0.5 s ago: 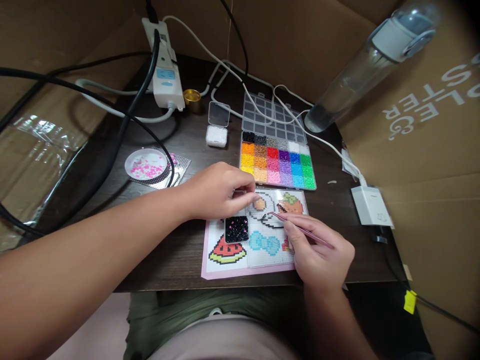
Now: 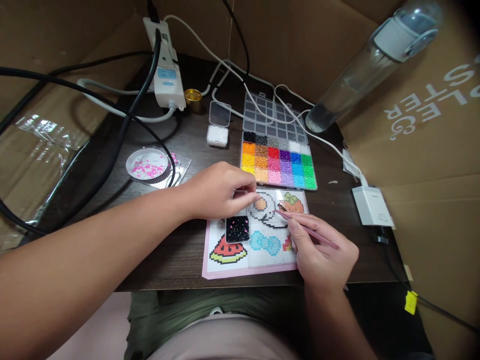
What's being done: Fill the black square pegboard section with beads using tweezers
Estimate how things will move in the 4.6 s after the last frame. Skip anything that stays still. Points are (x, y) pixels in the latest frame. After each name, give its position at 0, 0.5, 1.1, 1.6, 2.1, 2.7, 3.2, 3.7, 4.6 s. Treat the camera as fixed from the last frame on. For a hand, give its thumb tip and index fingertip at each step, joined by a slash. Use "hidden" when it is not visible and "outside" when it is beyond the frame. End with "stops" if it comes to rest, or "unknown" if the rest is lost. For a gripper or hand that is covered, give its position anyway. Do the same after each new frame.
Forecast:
pink metal tweezers: (306, 228) (305, 229) (305, 228) (304, 229) (305, 229) (305, 230) (273, 255) stops
right hand: (290, 222)/(289, 214) (289, 223)/(287, 216) (289, 222)/(287, 215) (289, 223)/(287, 216) (288, 224)/(285, 219) (289, 224)/(287, 218) (268, 255)/(263, 252) (264, 254)/(257, 252) (265, 252)/(257, 251)

